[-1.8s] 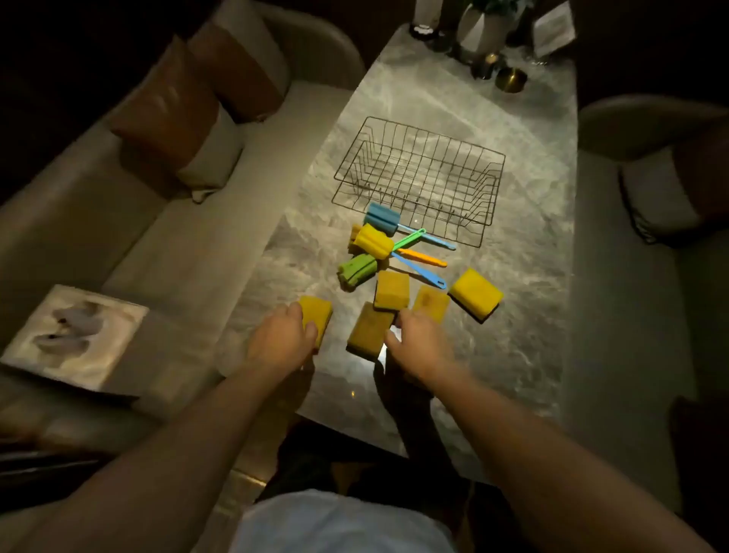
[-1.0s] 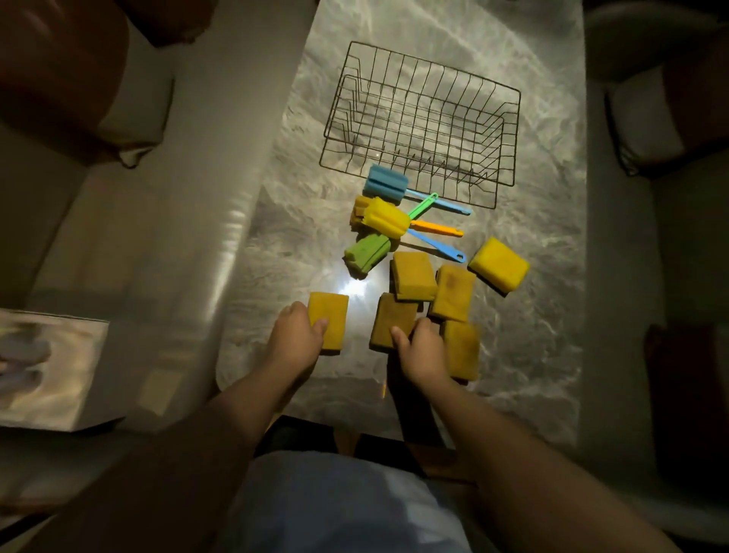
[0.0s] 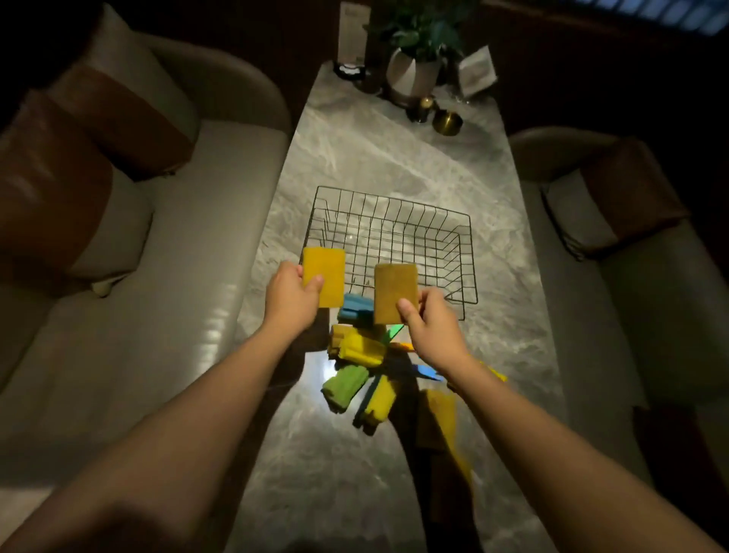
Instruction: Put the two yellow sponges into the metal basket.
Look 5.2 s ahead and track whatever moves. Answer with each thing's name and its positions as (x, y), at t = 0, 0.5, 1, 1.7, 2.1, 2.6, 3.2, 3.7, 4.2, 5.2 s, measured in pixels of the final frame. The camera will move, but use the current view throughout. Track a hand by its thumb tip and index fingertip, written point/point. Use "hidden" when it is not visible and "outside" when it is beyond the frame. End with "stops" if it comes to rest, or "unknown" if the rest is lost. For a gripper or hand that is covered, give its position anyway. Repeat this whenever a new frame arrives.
yellow rectangular sponge: (325, 275) (359, 224) (363, 232) (344, 228) stops
brownish yellow sponge: (395, 292) (415, 228) (402, 239) (384, 241) (369, 239) (364, 227) stops
stained yellow sponge: (437, 417) (437, 417) (437, 417) (437, 417) (437, 417) (437, 417) (437, 417) (434, 418) (439, 409) (450, 245)
dark yellow sponge: (451, 485) (451, 485) (451, 485) (451, 485) (451, 485) (451, 485) (451, 485) (451, 485) (444, 478) (398, 242)
left hand: (319, 275)/(308, 278) (349, 221)/(347, 227) (351, 229)/(346, 232) (337, 245)/(320, 213) (336, 247)/(320, 215) (333, 245)/(316, 216) (348, 391)/(337, 386) (444, 484)/(419, 484) (442, 477)/(425, 479) (390, 234)/(383, 239)
right hand: (402, 299)/(411, 303) (421, 228)/(428, 236) (406, 237)/(415, 243) (388, 238)/(395, 245) (373, 234)/(383, 242) (381, 234)/(391, 235) (470, 387)/(477, 388) (441, 421)/(457, 428) (448, 409)/(464, 415) (463, 243)/(466, 248)

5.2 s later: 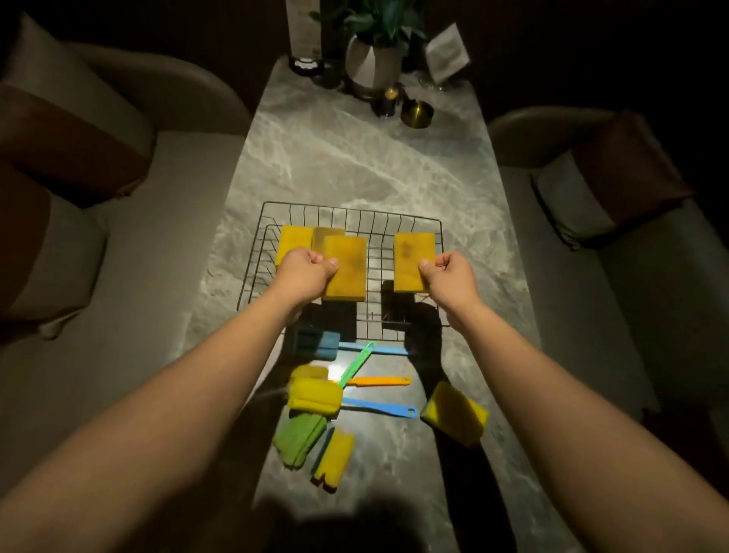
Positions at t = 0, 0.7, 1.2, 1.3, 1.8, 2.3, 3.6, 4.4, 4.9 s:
golden yellow sponge: (334, 457) (334, 457) (334, 457) (334, 457) (334, 457) (334, 457) (350, 472) (310, 292) (299, 225)
stained yellow sponge: (413, 261) (395, 252) (389, 251) stops
dark yellow sponge: (345, 267) (362, 248) (362, 249) (362, 248) (352, 250) stops
bright yellow sponge: (456, 413) (456, 413) (456, 413) (456, 413) (456, 413) (456, 413) (438, 436) (402, 309) (355, 243)
left hand: (335, 259)/(328, 266) (354, 242)/(345, 241) (359, 258)/(352, 233) (360, 263)/(350, 232) (363, 263)/(349, 227) (327, 356)/(321, 340) (342, 466)/(319, 450) (299, 294)/(292, 301) (291, 222)/(282, 224)
right hand: (425, 260)/(430, 265) (407, 248)/(413, 250) (384, 264)/(393, 242) (378, 269)/(389, 242) (377, 265)/(390, 239) (454, 380)/(463, 369) (440, 424)/(459, 422) (411, 294)/(417, 302) (362, 228)/(367, 240)

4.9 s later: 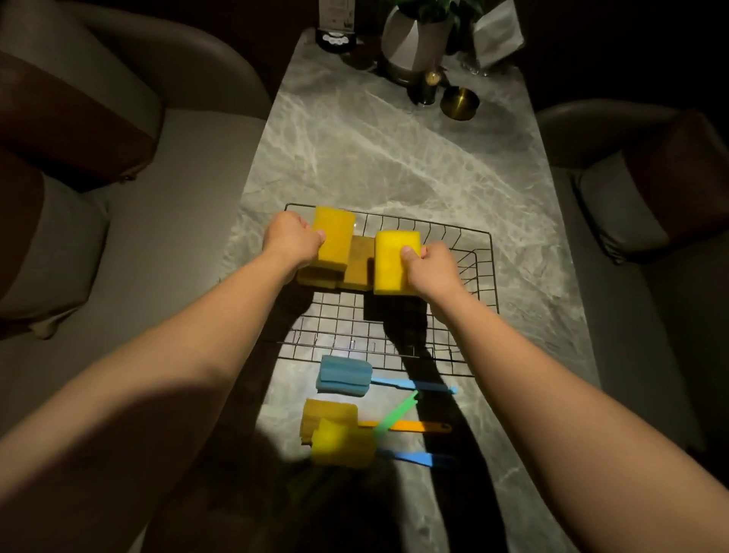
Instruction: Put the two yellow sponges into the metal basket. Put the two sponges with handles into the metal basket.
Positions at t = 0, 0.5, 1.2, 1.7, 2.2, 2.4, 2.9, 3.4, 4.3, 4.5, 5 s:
golden yellow sponge: (331, 237) (321, 245) stops
bright yellow sponge: (396, 262) (362, 250) (357, 245) stops
green sponge brush with green handle: (313, 482) (313, 482) (313, 482) (313, 482) (313, 482) (322, 481) (320, 482) (317, 448) (344, 305) (334, 302) (320, 294)
yellow sponge brush with blue handle: (344, 445) (344, 445) (344, 445) (344, 445) (344, 445) (344, 445) (341, 442) (402, 388) (417, 269) (395, 275) (338, 294)
left hand: (321, 232)/(311, 236) (306, 237)/(296, 232) (313, 265)/(308, 230) (304, 285)/(296, 242) (293, 454)/(285, 433) (322, 495)/(296, 467) (321, 504)/(310, 482) (306, 470)/(301, 445) (328, 308)/(338, 290) (309, 299)/(325, 285) (294, 298)/(291, 279)
right hand: (406, 244)/(411, 259) (373, 234)/(381, 244) (353, 272)/(373, 228) (367, 282)/(387, 245) (395, 444)/(390, 419) (388, 471)/(388, 440) (346, 473)/(359, 428) (408, 423)/(419, 375) (420, 292)/(430, 256) (401, 295)/(410, 262) (343, 313)/(356, 286)

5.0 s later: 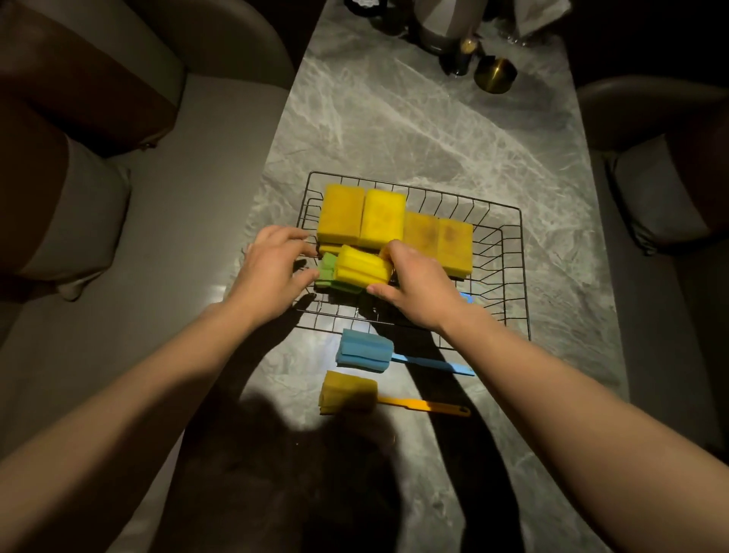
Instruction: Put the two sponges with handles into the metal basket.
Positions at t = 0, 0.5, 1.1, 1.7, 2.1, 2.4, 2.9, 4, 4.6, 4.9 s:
yellow sponge brush with blue handle: (363, 268) (334, 285) (337, 291) (345, 303) stops
blue sponge brush with blue handle: (367, 350) (367, 350) (367, 350) (367, 350) (371, 352) (368, 358) (417, 320) (354, 256) (364, 253) (364, 253)
yellow sponge brush with orange handle: (350, 393) (350, 393) (350, 393) (358, 400) (353, 392) (350, 391) (345, 383) (350, 299) (358, 276) (352, 278)
left hand: (318, 271)/(316, 251) (315, 276)/(308, 259) (321, 281)/(311, 258) (364, 416)/(362, 373) (355, 402)/(353, 372) (349, 392)/(348, 372) (343, 377)/(348, 364) (346, 292)/(350, 279) (359, 269)/(360, 255) (352, 269)/(350, 255)
right hand: (368, 288)/(382, 261) (340, 303)/(346, 272) (372, 295)/(373, 276) (428, 374)/(430, 354) (413, 378)/(421, 368) (402, 391)/(413, 391) (465, 348)/(465, 342) (419, 264)/(408, 260) (427, 304)/(424, 293) (420, 305)/(414, 294)

